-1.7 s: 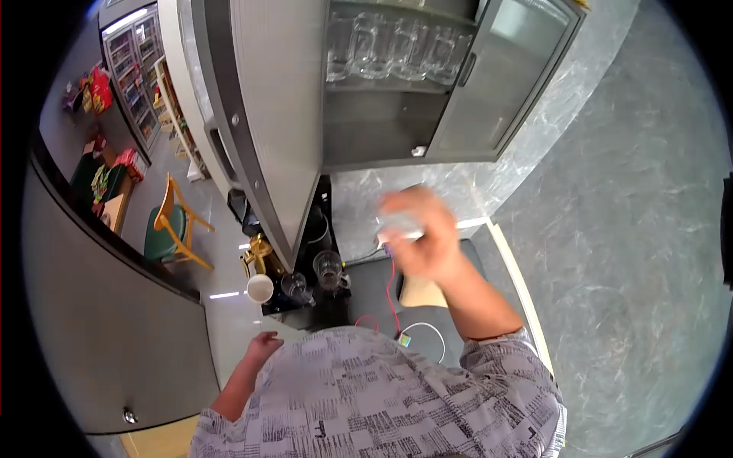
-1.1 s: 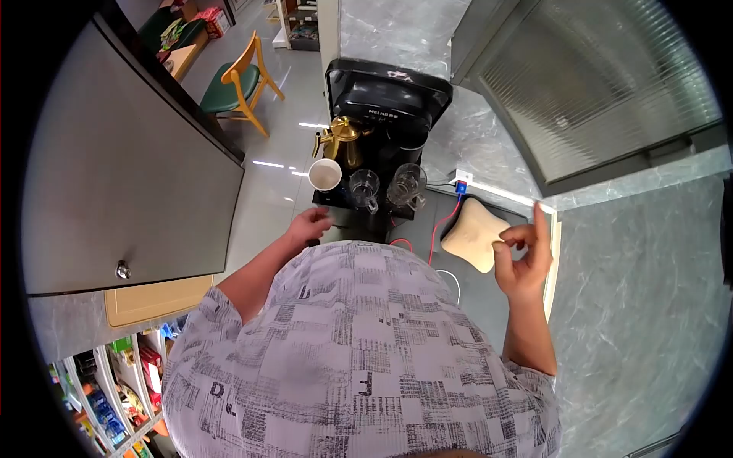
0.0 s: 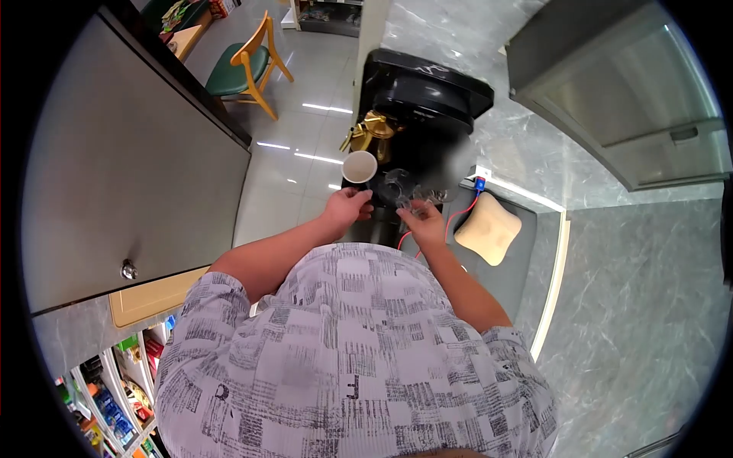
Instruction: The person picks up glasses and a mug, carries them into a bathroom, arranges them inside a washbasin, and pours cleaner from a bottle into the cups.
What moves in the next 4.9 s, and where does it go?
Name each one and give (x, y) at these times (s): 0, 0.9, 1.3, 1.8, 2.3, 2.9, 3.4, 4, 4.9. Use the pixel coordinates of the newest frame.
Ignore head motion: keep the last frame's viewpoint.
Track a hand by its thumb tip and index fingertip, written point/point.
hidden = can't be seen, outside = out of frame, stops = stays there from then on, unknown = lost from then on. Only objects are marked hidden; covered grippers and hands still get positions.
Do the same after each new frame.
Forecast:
pair of clear glass mugs: (413, 191) (434, 214) (480, 251) (504, 263) (506, 275) (506, 275) (507, 279) (506, 274) (505, 249)
left hand: (369, 193)/(366, 199) (331, 186)/(328, 196) (350, 182)/(350, 185) (427, 198)/(415, 165) (432, 159)/(419, 156) (429, 219)/(414, 189) (421, 232)/(420, 196) (414, 230)/(410, 193) (354, 188)/(345, 179)
right hand: (400, 210)/(409, 204) (425, 233)/(428, 235) (472, 273)/(473, 274) (495, 284)/(497, 285) (495, 299)/(497, 298) (495, 297)/(497, 297) (495, 302)/(497, 301) (495, 297)/(497, 297) (494, 280)/(498, 278)

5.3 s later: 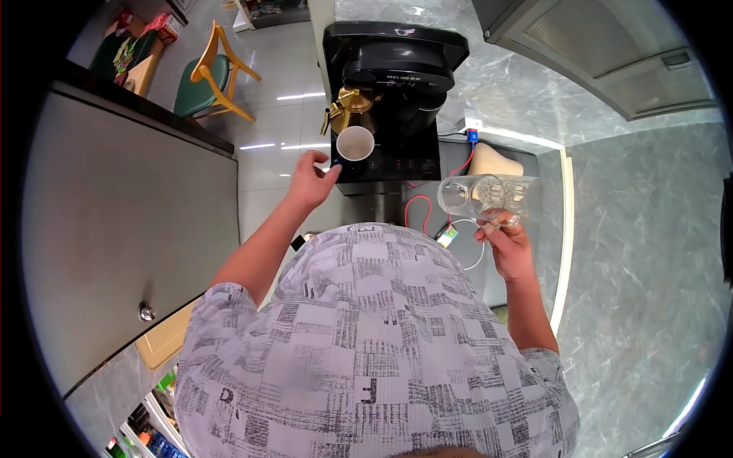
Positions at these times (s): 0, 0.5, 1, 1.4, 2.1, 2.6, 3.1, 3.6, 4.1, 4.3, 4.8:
dark blue mug with white interior: (355, 144) (353, 145) (353, 145) (356, 145) (204, 252) (194, 394) outside outside outside outside outside
pair of clear glass mugs: (487, 197) (501, 215) (510, 215) (497, 195) (191, 213) (147, 319) (188, 424) (204, 429) (231, 455) outside outside
left hand: (334, 165)/(324, 159) (401, 204)/(393, 162) (376, 204)/(369, 190) (345, 168)/(338, 167) (204, 276)/(210, 278) (205, 402)/(209, 396) outside outside outside outside outside
right hand: (488, 230)/(488, 227) (502, 243)/(503, 241) (509, 245)/(510, 242) (496, 235)/(496, 230) (212, 243)/(211, 235) (160, 320)/(158, 318) (192, 418)/(192, 416) (206, 425)/(205, 423) (231, 452)/(230, 450) outside outside

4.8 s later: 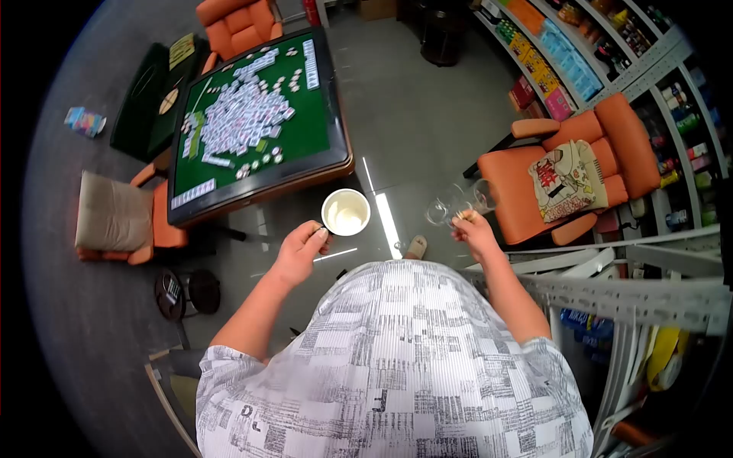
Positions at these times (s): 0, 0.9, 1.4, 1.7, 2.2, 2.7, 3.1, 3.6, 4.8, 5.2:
dark blue mug with white interior: (346, 213) outside outside outside outside outside outside outside outside outside
pair of clear glass mugs: (460, 204) (476, 30) outside outside outside outside outside outside outside outside
left hand: (323, 234)/(328, 241) outside outside outside outside outside outside outside outside outside
right hand: (455, 222)/(458, 222) (473, 36)/(473, 36) outside outside outside outside outside outside outside outside

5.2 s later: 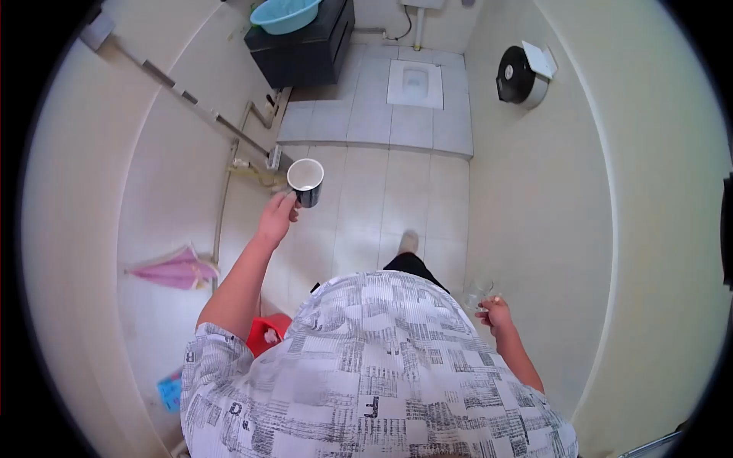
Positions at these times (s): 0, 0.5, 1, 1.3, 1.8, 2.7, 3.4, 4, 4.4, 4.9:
dark blue mug with white interior: (306, 181) (304, 46) outside outside outside outside outside stops
pair of clear glass mugs: (482, 295) (462, 136) outside outside outside outside outside outside outside outside
left hand: (291, 195)/(295, 207) (292, 54)/(295, 64) outside outside outside outside outside stops
right hand: (483, 300)/(485, 302) (468, 138)/(471, 139) outside outside outside outside outside outside (302, 0)/outside outside

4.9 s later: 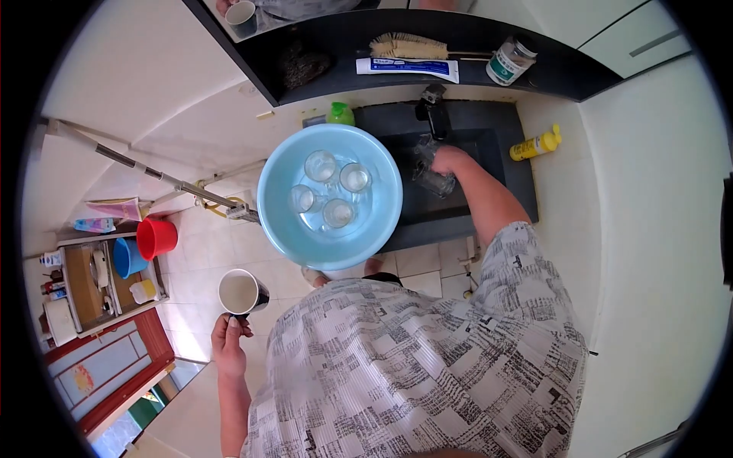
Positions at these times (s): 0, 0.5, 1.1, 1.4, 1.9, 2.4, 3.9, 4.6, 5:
dark blue mug with white interior: (242, 292) (241, 293) (245, 289) (248, 287) (254, 281) (395, 201) (450, 170) (391, 181) (290, 221)
pair of clear glass mugs: (432, 168) (426, 165) (424, 165) (433, 164) (454, 164) (493, 169) (516, 192) (516, 181) (481, 166)
left hand: (231, 318)/(241, 325) (231, 320)/(242, 325) (234, 316)/(244, 321) (238, 315)/(248, 321) (244, 309)/(251, 316) (380, 220)/(380, 235) (435, 149)/(446, 160) (369, 198)/(373, 220) (289, 249)/(302, 257)
right hand: (440, 168)/(442, 171) (433, 168)/(437, 168) (425, 161)/(429, 162) (426, 153)/(432, 160) (455, 162)/(456, 163) (484, 165)/(493, 160) (518, 199)/(525, 202) (521, 190)/(526, 193) (494, 173)/(499, 176)

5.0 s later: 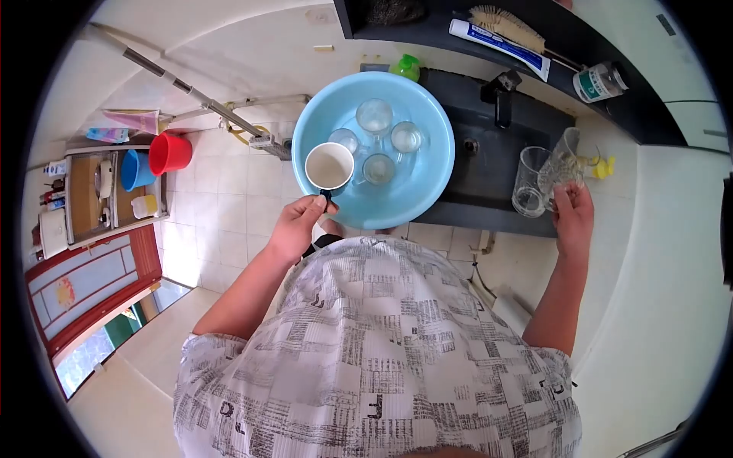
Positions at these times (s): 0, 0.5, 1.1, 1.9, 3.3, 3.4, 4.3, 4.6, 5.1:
dark blue mug with white interior: (330, 167) (343, 170) (349, 186) (344, 173) stops
pair of clear glass mugs: (547, 173) (520, 164) (497, 171) (448, 168) (442, 164) (443, 165) (447, 165) (449, 168) (444, 164)
clear glass cup with handle: (342, 141) (342, 141) (342, 141) (342, 141) (342, 141) (342, 141) (347, 133) (352, 124) (353, 125)
left hand: (321, 198)/(333, 210) (322, 189)/(322, 200) (321, 182)/(322, 176) (348, 193)/(335, 153) (333, 187)/(362, 160) (334, 187)/(362, 160) (332, 148)/(351, 116) (334, 137)/(360, 108) (353, 148)/(365, 106)
right hand: (558, 185)/(561, 189) (523, 181)/(531, 185) (497, 194)/(507, 197) (446, 193)/(456, 196) (438, 194)/(446, 195) (439, 193)/(446, 195) (442, 193)/(450, 196) (444, 195)/(451, 197) (438, 194)/(445, 195)

